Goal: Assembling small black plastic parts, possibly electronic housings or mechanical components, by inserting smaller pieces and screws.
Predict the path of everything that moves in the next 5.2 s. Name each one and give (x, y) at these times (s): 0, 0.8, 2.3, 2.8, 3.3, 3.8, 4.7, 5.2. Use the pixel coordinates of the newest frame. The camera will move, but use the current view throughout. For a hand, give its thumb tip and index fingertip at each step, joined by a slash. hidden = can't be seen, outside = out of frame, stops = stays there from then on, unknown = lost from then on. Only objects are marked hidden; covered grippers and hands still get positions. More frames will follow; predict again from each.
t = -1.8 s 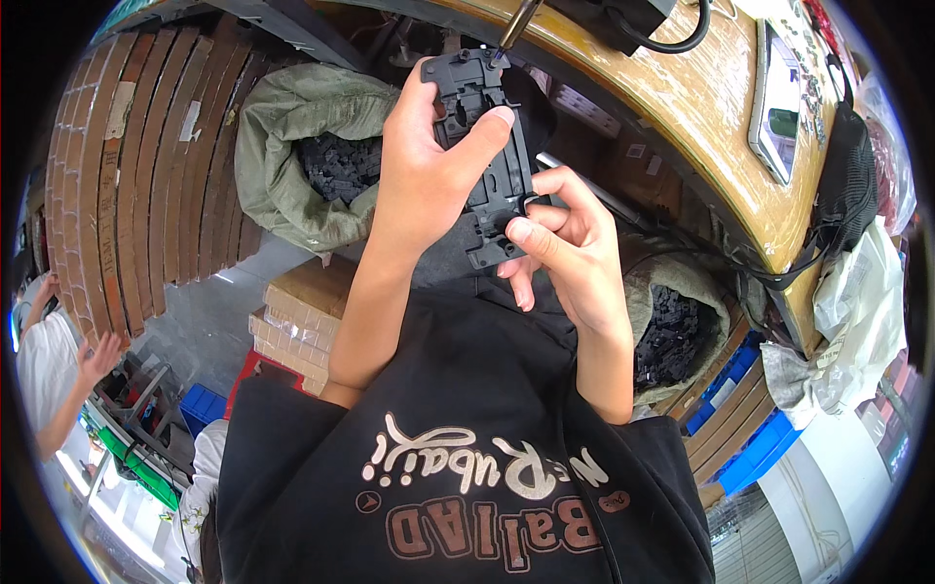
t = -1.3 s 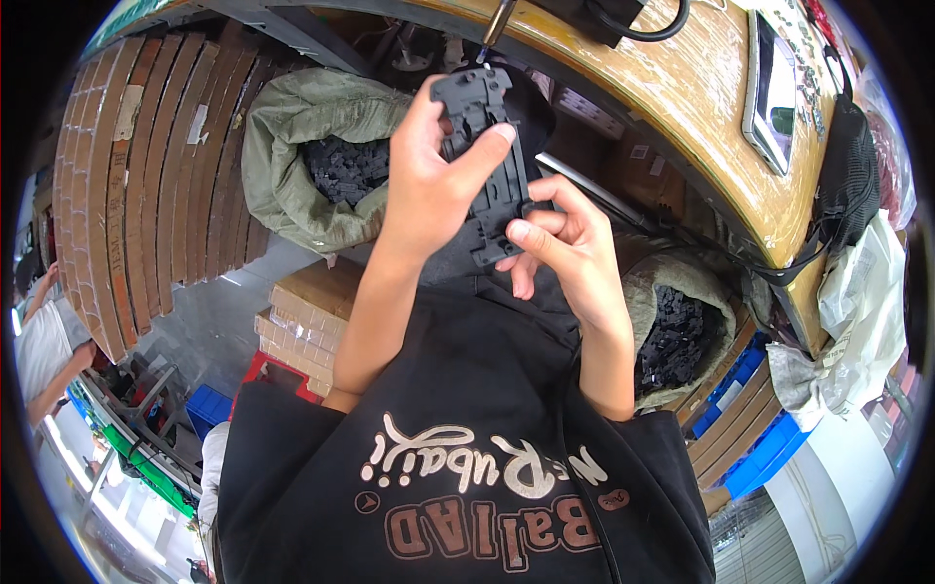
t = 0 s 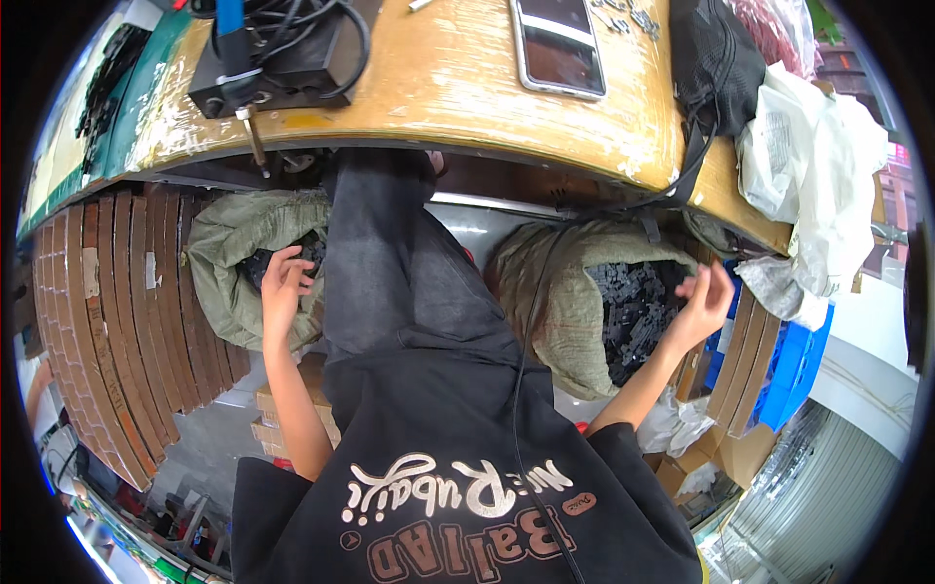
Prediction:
black plastic toy car chassis: hidden hidden hidden (223, 297) (209, 240) (337, 281) (376, 294) (374, 315)
small silver metal clip: hidden hidden hidden hidden hidden (514, 222) (478, 281) (463, 281)
left hand: (298, 263)/(299, 249) (293, 289)/(276, 293) (225, 300)/(219, 298) (229, 296)/(216, 297) (215, 255)/(202, 241) (321, 291)/(363, 251) (433, 292)/(344, 228) (440, 310)/(343, 241)
right hand: (705, 270)/(711, 264) (674, 48)/(673, 40) (678, 68)/(677, 56) (671, 99)/(672, 87) (660, 92)/(665, 80) (506, 235)/(512, 208) (478, 293)/(493, 279) (469, 292)/(479, 277)

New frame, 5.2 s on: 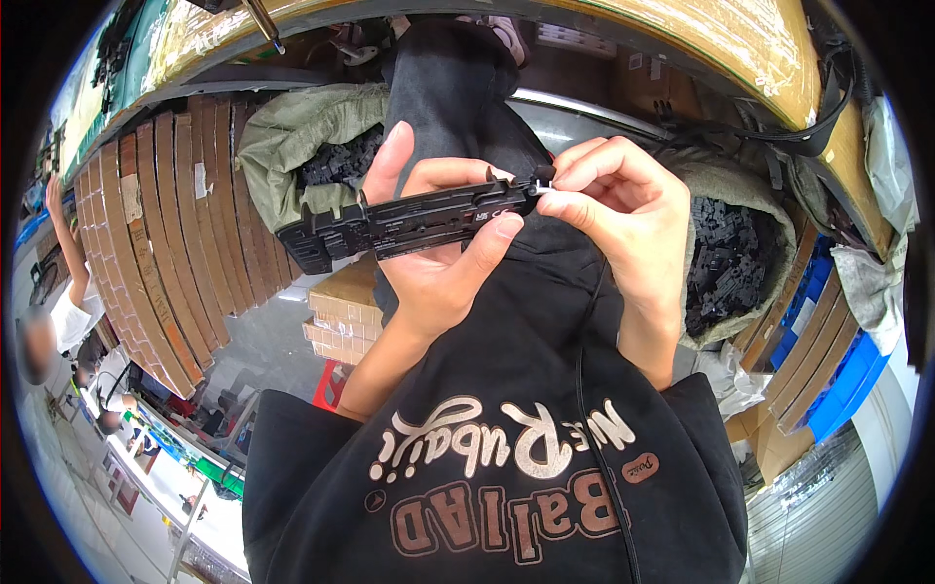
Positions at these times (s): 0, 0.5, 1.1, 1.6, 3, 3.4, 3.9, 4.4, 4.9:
black plastic toy car chassis: (416, 222) (412, 223) (408, 238) (400, 268) (350, 136) (340, 136) (334, 130) (341, 128) (360, 135)
small silver metal clip: (542, 187) (535, 192) (530, 199) (498, 220) hidden hidden hidden hidden hidden
left hand: (508, 222)/(379, 125) (506, 227)/(384, 125) (501, 237)/(373, 143) (432, 162)/(483, 189) unknown
right hand: (549, 203)/(565, 185) (540, 208)/(556, 196) (534, 210)/(555, 197) (510, 226)/(510, 201) (377, 145)/(385, 122) (373, 142)/(382, 120) unknown

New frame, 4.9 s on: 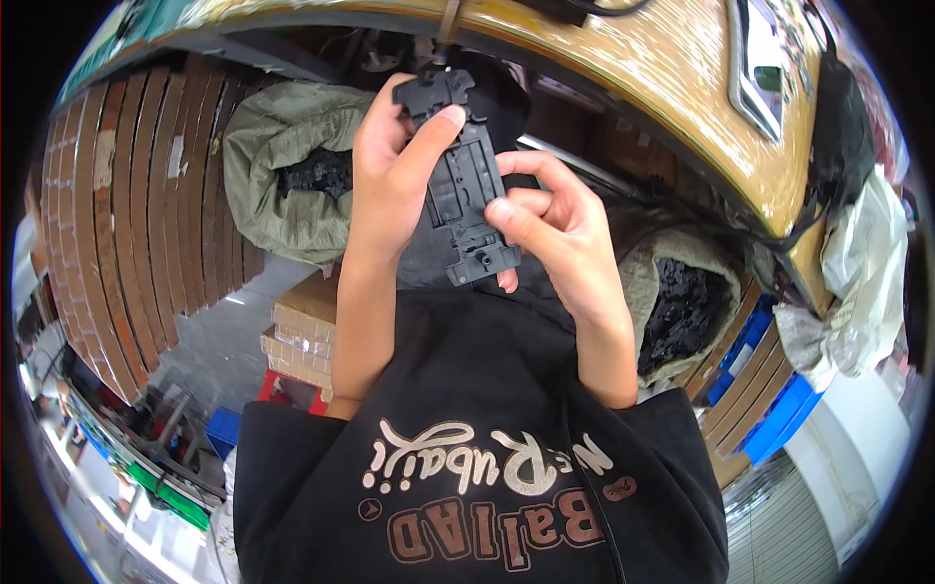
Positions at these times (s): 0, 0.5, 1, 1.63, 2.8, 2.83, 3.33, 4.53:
black plastic toy car chassis: (459, 175) (677, 286) hidden hidden hidden hidden hidden hidden
black plastic toy car chassis: hidden hidden hidden hidden (332, 174) (332, 175) (343, 169) (450, 227)
left hand: (461, 113)/(456, 101) (504, 208)/(499, 201) (506, 191)/(500, 186) (473, 191)/(475, 187) (378, 185)/(356, 164) (380, 187)/(356, 166) (384, 184)/(363, 172) (436, 224)/(487, 189)
right hand: (500, 201)/(500, 177) (661, 299)/(670, 298) (682, 315)/(696, 321) (668, 282)/(688, 290) (684, 302)/(693, 285) (687, 300)/(697, 284) (722, 297)/(736, 280) (801, 99)/(801, 92)

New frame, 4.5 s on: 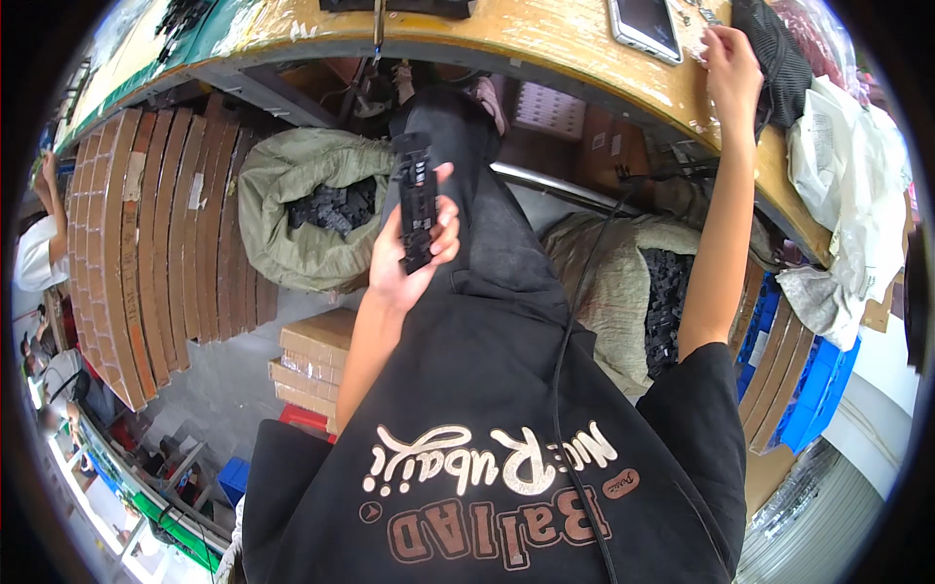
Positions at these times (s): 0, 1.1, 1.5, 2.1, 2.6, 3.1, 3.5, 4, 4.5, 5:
black plastic toy car chassis: (416, 201) (487, 257) (480, 271) (480, 268) (479, 269) (475, 268) (481, 266) (487, 244) (423, 220) (396, 143)
left hand: (402, 196)/(447, 170) (500, 275)/(492, 293) (496, 287)/(488, 275) (492, 283)/(492, 261) (491, 282)/(491, 260) (487, 281)/(490, 257) (494, 276)/(498, 255) (468, 180)/(519, 232) (417, 148)/(433, 151) (370, 89)/(372, 87)
right hand: (711, 36)/(713, 32) (541, 212)/(557, 194) (541, 212)/(562, 196) (540, 214)/(566, 196) (541, 215)/(566, 197) (536, 213)/(562, 197) (541, 209)/(566, 194) (539, 192)/(543, 180) (465, 161)/(475, 144) (411, 142)/(396, 141)

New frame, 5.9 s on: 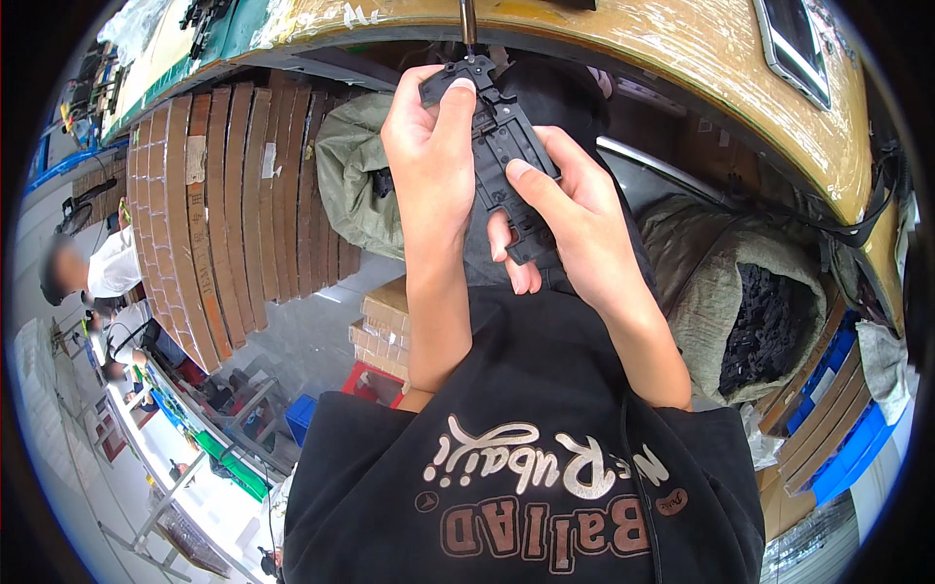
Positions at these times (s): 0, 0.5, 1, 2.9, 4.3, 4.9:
black plastic toy car chassis: hidden hidden hidden hidden (418, 180) (380, 184)
left hand: (464, 80)/(463, 76) (460, 77)/(459, 73) (458, 74)/(460, 68) (444, 206)/(438, 204) (446, 182)/(425, 189) (381, 187)/(378, 192)

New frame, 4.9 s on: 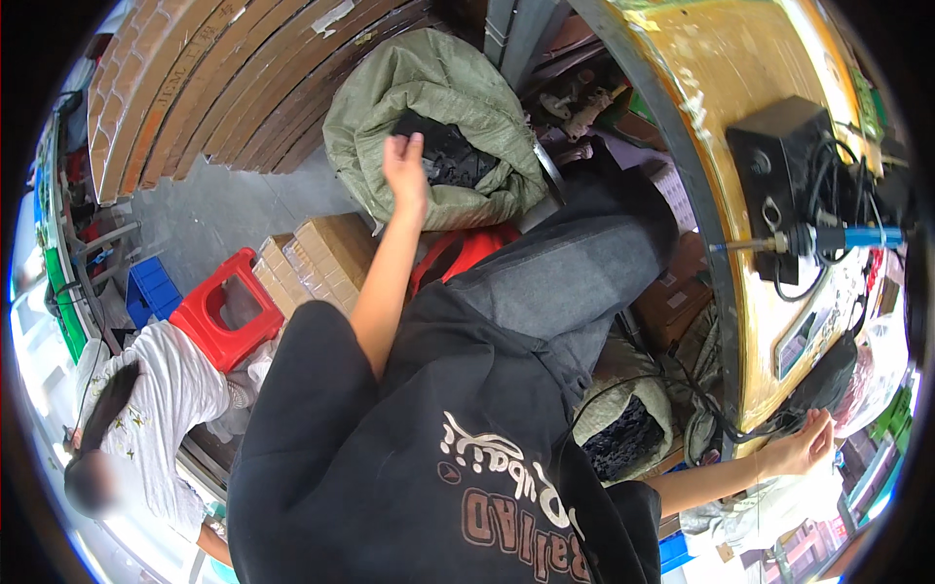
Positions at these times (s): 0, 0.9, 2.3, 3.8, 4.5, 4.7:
black plastic toy car chassis: (422, 134) (600, 359) (615, 390) (637, 293) (647, 289) (644, 280)
left hand: (422, 138)/(415, 139) (622, 338)/(639, 336) (633, 407)/(652, 378) (669, 265)/(668, 238) (683, 260)/(681, 233) (678, 255)/(676, 228)
right hand: (822, 417)/(825, 418) (649, 393)/(661, 395) unknown

